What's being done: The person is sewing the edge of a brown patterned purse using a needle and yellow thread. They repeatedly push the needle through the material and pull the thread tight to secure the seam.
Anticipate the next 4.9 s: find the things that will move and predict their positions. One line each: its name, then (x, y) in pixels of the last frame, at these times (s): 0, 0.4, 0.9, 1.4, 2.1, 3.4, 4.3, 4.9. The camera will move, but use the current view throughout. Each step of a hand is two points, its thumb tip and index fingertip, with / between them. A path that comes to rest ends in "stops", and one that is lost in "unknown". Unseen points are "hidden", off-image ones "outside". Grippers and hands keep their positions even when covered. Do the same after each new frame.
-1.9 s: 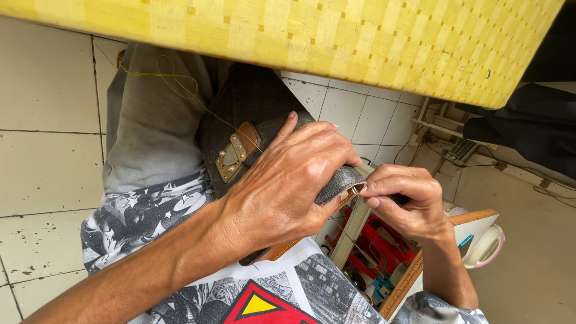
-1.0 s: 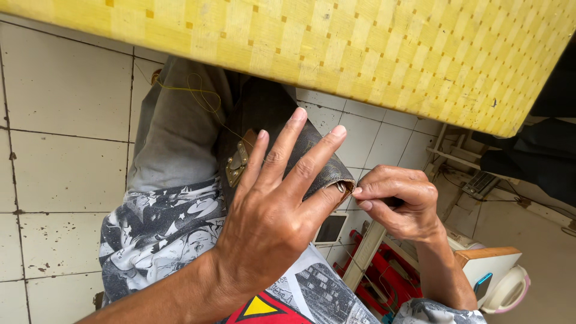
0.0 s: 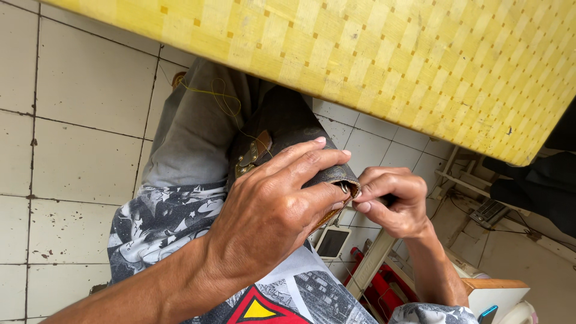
brown patterned purse: (288, 148) (285, 146) (283, 145) (291, 153) (285, 151) (280, 143) (274, 166) (284, 158)
sewing awl needle: (369, 200) (367, 204) (361, 206) (371, 202) (366, 199) (341, 195) (345, 147) (347, 145)
yellow thread: (225, 101) (223, 100) (221, 102) (233, 103) (225, 101) (210, 104) (273, 160) (308, 140)
left hand: (344, 197)/(338, 198) (337, 199)/(334, 196) (331, 203)/(329, 198) (343, 194)/(336, 202) (336, 195)/(341, 199) (320, 202)/(319, 196) (253, 191)/(239, 189) (325, 166)/(335, 145)
right hand: (357, 204)/(356, 201) (354, 196)/(352, 197) (347, 198)/(345, 202) (360, 207)/(357, 204) (356, 207)/(354, 206) (335, 201)/(340, 196) (335, 152)/(339, 147) (334, 148)/(334, 142)

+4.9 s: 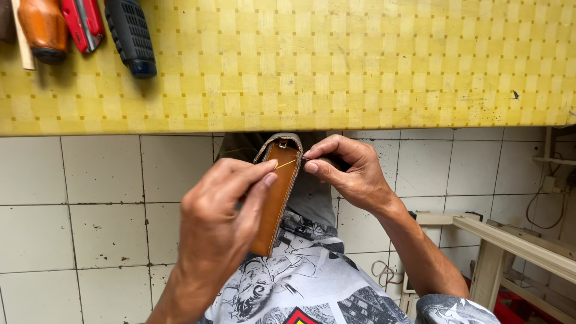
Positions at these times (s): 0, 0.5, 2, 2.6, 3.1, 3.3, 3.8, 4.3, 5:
brown patterned purse: (281, 184) (282, 181) (270, 189) stops
sewing awl needle: (320, 159) (319, 158) (331, 158) (359, 141) (320, 174) (331, 173) (292, 170) (296, 172) (381, 178)
yellow thread: (284, 165) (296, 155) (299, 153) (330, 144) (287, 150) (286, 151) (282, 150) (285, 150) (301, 155)
left hand: (274, 179)/(274, 162) (286, 168)/(293, 154) (283, 165)/(280, 158) (270, 151)/(272, 151) (233, 146)/(237, 140) (233, 146)/(237, 140) (234, 145)/(239, 141) (235, 146)/(238, 141) (225, 182)/(233, 198)
right hand: (308, 165)/(309, 160) (305, 166)/(308, 159) (296, 165)/(310, 152) (363, 143)/(348, 147) (322, 176)/(318, 173) (315, 178)/(326, 160) (301, 175)/(294, 173) (309, 178)/(303, 180) (353, 172)/(369, 158)

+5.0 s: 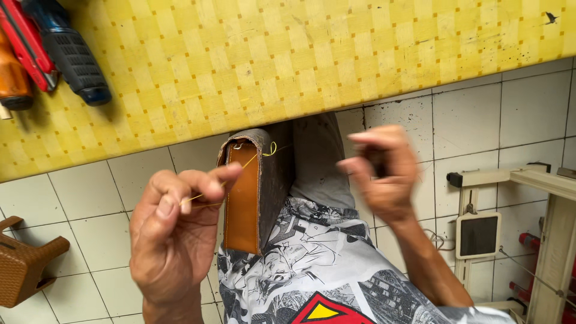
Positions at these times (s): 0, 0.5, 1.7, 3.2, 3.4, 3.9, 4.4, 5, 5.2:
brown patterned purse: (256, 187) (256, 187) (256, 187) (274, 233) (274, 232) (261, 238) (256, 240) (291, 228) (307, 228)
sewing awl needle: (373, 160) (293, 159) (343, 148) (296, 196) (265, 195) (220, 208) (226, 208) (338, 212) (368, 217)
yellow thread: (248, 162) (242, 161) (203, 159) (154, 205) stops
left hand: (173, 203)/(184, 218) (230, 179)/(217, 169) (199, 175)/(169, 163) (219, 230)/(213, 212) (224, 231)/(217, 214) (225, 236)/(219, 217) (223, 241)/(216, 220) (288, 236)/(256, 178) (325, 233)/(307, 197)
right hand: (341, 159)/(356, 140) (276, 164)/(284, 159) (318, 180)/(321, 131) (320, 220)/(302, 196) (282, 215)/(266, 200) (249, 221)/(225, 210) (256, 218)/(231, 207) (357, 221)/(339, 210) (386, 229)/(370, 216)

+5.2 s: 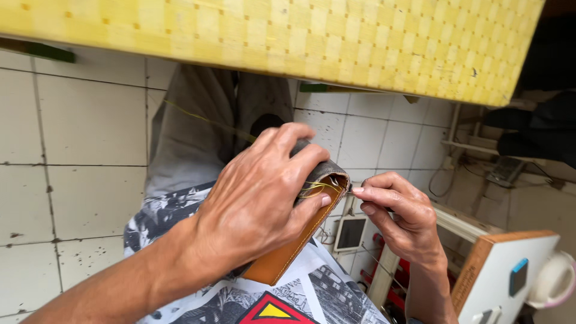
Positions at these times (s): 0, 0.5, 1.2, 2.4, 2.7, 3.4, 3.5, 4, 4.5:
brown patterned purse: (288, 198) (286, 183) (283, 181) (262, 191) (260, 187) (258, 185) (260, 185) (267, 191) (271, 193)
sewing awl needle: (353, 192) (375, 215) (379, 230) (356, 222) (357, 219) (349, 223) (350, 222) (352, 230) (354, 234)
yellow thread: (229, 129) (229, 129) (229, 129) (210, 167) (207, 168) (207, 170) (209, 170) (215, 171) (218, 172)
left hand: (326, 199)/(318, 161) (354, 209)/(358, 185) (360, 227)/(363, 205) (324, 216)/(308, 227) (327, 221)/(322, 218) (324, 223)/(318, 220) (323, 222)/(316, 222) (321, 228)/(323, 230) (325, 231)/(327, 234)
right hand: (366, 203)/(357, 190) (375, 224)/(370, 209) (380, 233)/(375, 224) (351, 223)/(347, 218) (349, 218)/(344, 214) (346, 223)/(342, 221) (346, 225)/(343, 221) (353, 236)/(344, 229) (355, 241)/(348, 234)

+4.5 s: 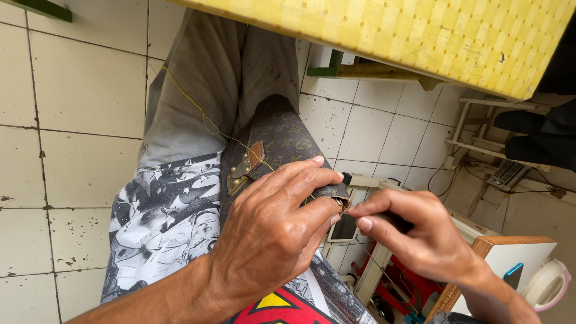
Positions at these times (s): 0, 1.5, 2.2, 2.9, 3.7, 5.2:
brown patterned purse: (277, 160) (283, 159) (293, 153) (292, 152) (291, 160) (299, 159)
sewing awl needle: (360, 215) (369, 210) (381, 183) (379, 181) (384, 196) (409, 190)
yellow thread: (220, 133) (230, 128) (230, 111) (235, 103) (238, 110) (271, 125)
left hand: (332, 206)/(334, 209) (347, 204)/(337, 202) (308, 178)/(308, 204) (339, 180)/(338, 196) (346, 199)/(355, 195) (362, 183)/(363, 178)
right hand: (361, 222)/(353, 215) (355, 219)/(364, 208) (367, 190)/(373, 185) (369, 184)/(367, 186) (372, 194)/(368, 194) (400, 187)/(379, 193)

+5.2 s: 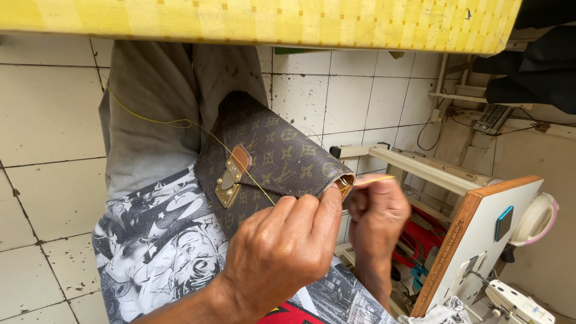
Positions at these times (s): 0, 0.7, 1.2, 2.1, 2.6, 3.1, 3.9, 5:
brown patterned purse: (270, 167) (241, 162) (172, 143) (172, 143) (172, 143) (172, 143) (170, 143) (163, 144)
sewing awl needle: (387, 180) (343, 161) (235, 103) (208, 91) (204, 100) (425, 143) (223, 83) (206, 106)
yellow thread: (225, 148) (290, 159) (184, 81) (172, 74) (171, 76) (180, 84) (151, 74) (109, 77)
left hand: (330, 198)/(332, 190) (235, 164)/(236, 154) (95, 59)/(109, 53) (91, 52)/(96, 41) (84, 54)/(96, 57) (27, 70)/(51, 114) (152, 80)/(134, 75) (142, 108)/(114, 68)
right hand: (378, 178)/(358, 187) (342, 166)/(320, 181) (238, 103)/(231, 127) (223, 95)/(217, 107) (220, 102)/(207, 112) (453, 130)/(439, 135) (202, 76)/(200, 75) (231, 132)/(219, 104)

